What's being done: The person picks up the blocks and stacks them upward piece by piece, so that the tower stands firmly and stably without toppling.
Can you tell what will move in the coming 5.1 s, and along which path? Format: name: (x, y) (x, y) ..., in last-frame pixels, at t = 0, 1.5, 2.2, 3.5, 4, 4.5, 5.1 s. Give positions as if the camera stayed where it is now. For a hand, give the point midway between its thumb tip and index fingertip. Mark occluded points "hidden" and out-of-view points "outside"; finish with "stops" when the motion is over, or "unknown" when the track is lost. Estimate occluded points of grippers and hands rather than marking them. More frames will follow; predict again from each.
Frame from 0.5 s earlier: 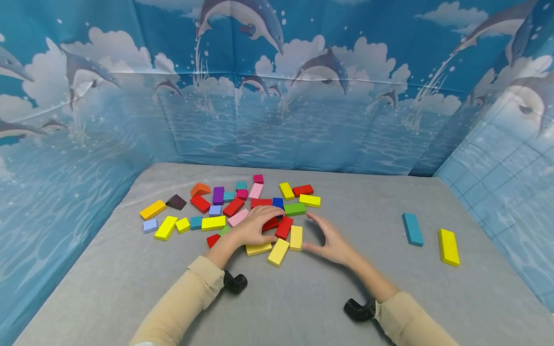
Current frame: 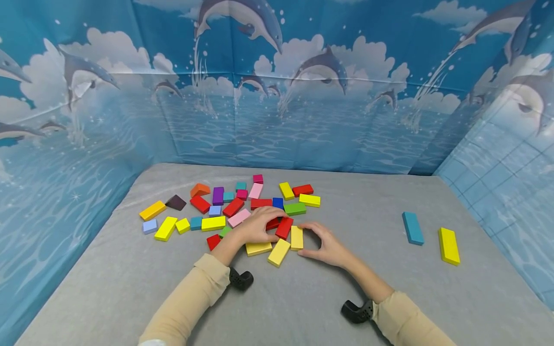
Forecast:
red rectangular block: (284, 228) (335, 246) (352, 252) stops
pale yellow block: (297, 237) (355, 247) (366, 252) stops
left hand: (292, 227) (346, 246) (362, 252) (299, 239) (270, 245) (270, 246) (275, 248)
right hand: (306, 239) (364, 248) (374, 253) (345, 245) (303, 249) (291, 256) (288, 255)

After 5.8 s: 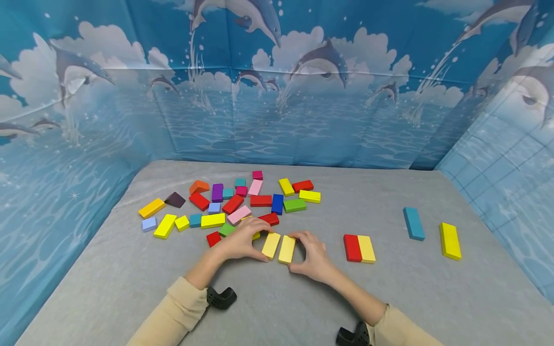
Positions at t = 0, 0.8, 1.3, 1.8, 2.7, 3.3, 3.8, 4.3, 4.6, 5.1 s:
pale yellow block: (287, 249) (337, 246) stops
pale yellow block: (271, 245) (310, 246) (321, 244) (327, 246) stops
bright yellow block: (310, 196) (310, 196) (310, 196) (310, 196) (310, 196) (310, 196) (310, 196) (312, 199) (313, 201) (342, 216)
left hand: (280, 246) (320, 247) (332, 244) (336, 245) (338, 246) (329, 222) (318, 198) (318, 199) (319, 200) (348, 217)
right hand: (296, 250) (345, 246) (348, 247) (349, 247) (364, 246) (370, 247) stops

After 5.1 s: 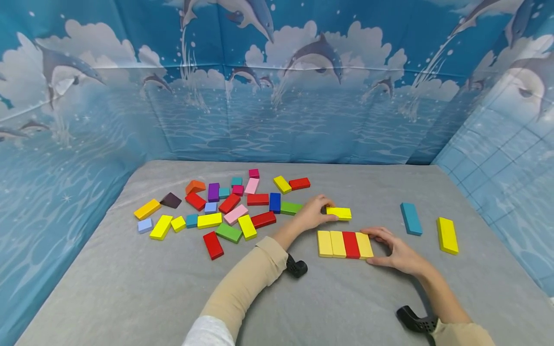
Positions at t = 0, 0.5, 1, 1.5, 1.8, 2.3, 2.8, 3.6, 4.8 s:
bright yellow block: (338, 213) (351, 224) stops
green rectangular block: (291, 209) (291, 209) (291, 209) (291, 209) (291, 209) (292, 207) (314, 214) (330, 224) (329, 224)
left hand: (345, 214) (357, 223) (355, 223) (354, 220) (328, 210) (301, 209) (322, 216) (334, 221) (308, 186)

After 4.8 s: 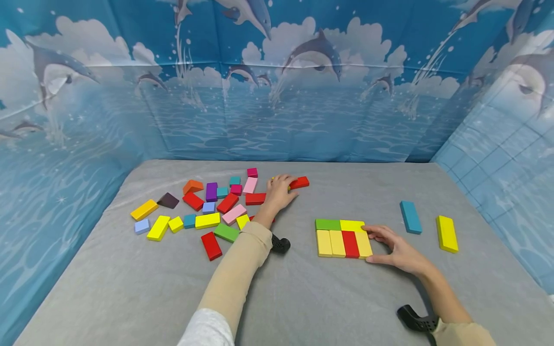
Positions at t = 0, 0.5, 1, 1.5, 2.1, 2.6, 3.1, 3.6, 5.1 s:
red rectangular block: (299, 183) (303, 190) (316, 195) (345, 239) (362, 267) stops
bright yellow block: (280, 184) (280, 184) (280, 184) (280, 184) (280, 184) (280, 184) (280, 184) (280, 184) (314, 214)
left hand: (307, 186) (309, 190) (322, 196) (349, 242) (366, 269) (366, 269) (366, 263) (303, 189) (322, 216)

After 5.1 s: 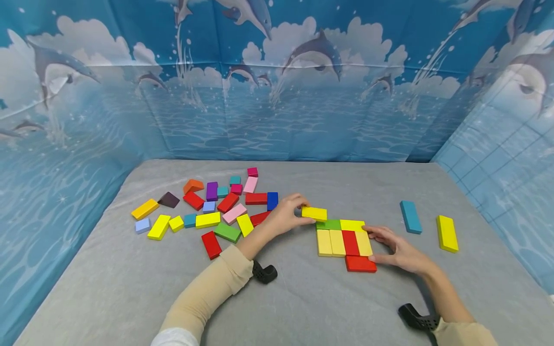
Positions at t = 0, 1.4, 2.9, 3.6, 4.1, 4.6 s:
bright yellow block: (314, 213) (335, 261) stops
red rectangular block: (258, 218) (258, 218) (258, 218) (264, 219) (269, 227) (283, 231)
left hand: (322, 216) (346, 263) (356, 271) (282, 217) (282, 227) (296, 230)

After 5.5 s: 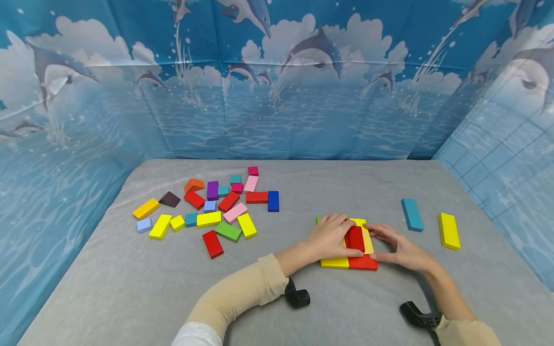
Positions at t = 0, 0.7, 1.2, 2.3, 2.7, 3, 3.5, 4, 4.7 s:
dark blue block: (274, 201) (274, 201) (274, 201) (274, 201) (304, 214) (327, 234) (334, 239) stops
left hand: (368, 239) (366, 239) (359, 234) (283, 201) (313, 215) (336, 234) (342, 240) stops
right hand: (375, 240) (375, 240) (375, 239) (369, 241) (369, 241) (369, 241) (369, 240) (369, 241) (412, 213)

